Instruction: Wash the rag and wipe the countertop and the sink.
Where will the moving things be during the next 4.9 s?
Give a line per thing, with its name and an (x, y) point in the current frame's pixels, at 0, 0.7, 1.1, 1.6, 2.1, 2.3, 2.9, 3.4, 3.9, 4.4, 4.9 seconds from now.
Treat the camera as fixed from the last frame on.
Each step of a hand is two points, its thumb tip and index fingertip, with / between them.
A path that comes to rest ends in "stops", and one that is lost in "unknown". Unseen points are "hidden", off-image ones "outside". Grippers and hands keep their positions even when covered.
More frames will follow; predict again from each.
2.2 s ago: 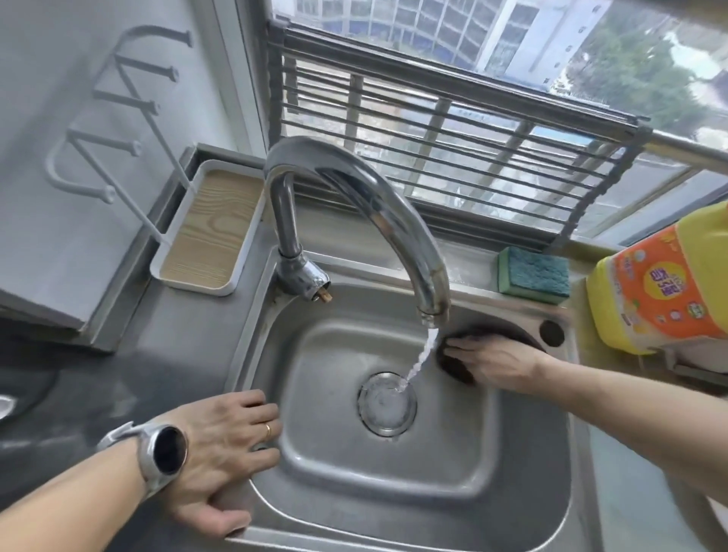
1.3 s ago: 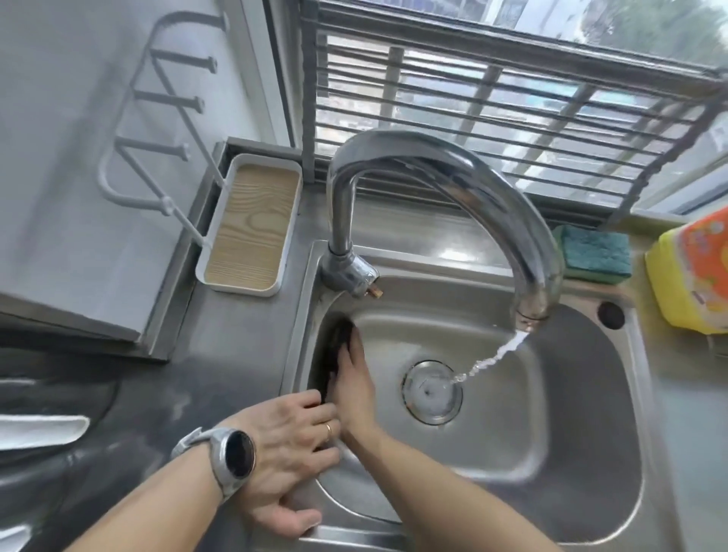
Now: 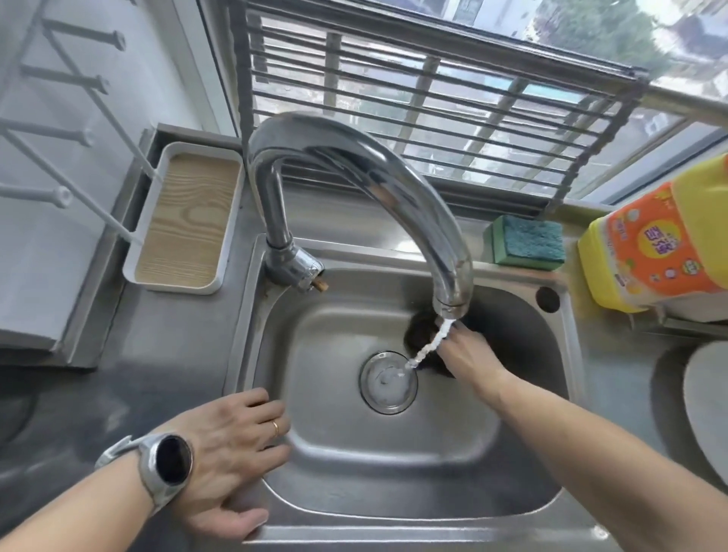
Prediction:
dark brown rag: (427, 339) (322, 340) (462, 379) (291, 437) (420, 370) (419, 356) hidden hidden (406, 415) (439, 390) (436, 398)
left hand: (264, 508)/(252, 461) (264, 506)/(253, 458) (262, 504)/(248, 456) (268, 502)/(264, 454) (421, 308)/(405, 312) (418, 309)/(419, 325) (389, 362)/(410, 383) (366, 370)/(388, 389) (420, 367)/(407, 373) (441, 367)/(408, 338) (408, 402)/(404, 341)
right hand: (456, 366)/(449, 351) (344, 360)/(345, 345) (478, 388)/(477, 372) (294, 435)/(294, 411) (435, 317)/(398, 331) (424, 317)/(396, 322) (386, 353)/(372, 382) (379, 383)/(372, 391) (417, 371)/(390, 380) (452, 375)/(471, 339) (488, 420)/(501, 412)

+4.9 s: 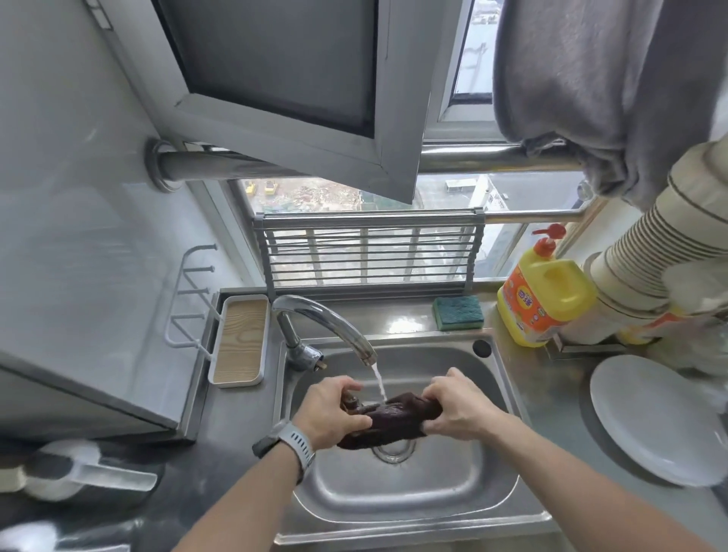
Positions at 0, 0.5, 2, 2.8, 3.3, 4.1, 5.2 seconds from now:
dark brown rag: (390, 419) (412, 390) (407, 420) (426, 407) (445, 383) (310, 331) (295, 331)
left hand: (371, 421)/(368, 388) (398, 407)/(386, 414) (400, 428)/(394, 423) (387, 391)/(388, 396) (367, 370)/(377, 370) (279, 363)/(271, 348) (303, 371)/(303, 372)
right hand: (422, 427)/(434, 423) (420, 380)/(409, 381) (417, 424)/(412, 419) (436, 415)/(438, 381) (470, 363)/(451, 345) (375, 302)/(356, 287) (312, 372)/(322, 370)

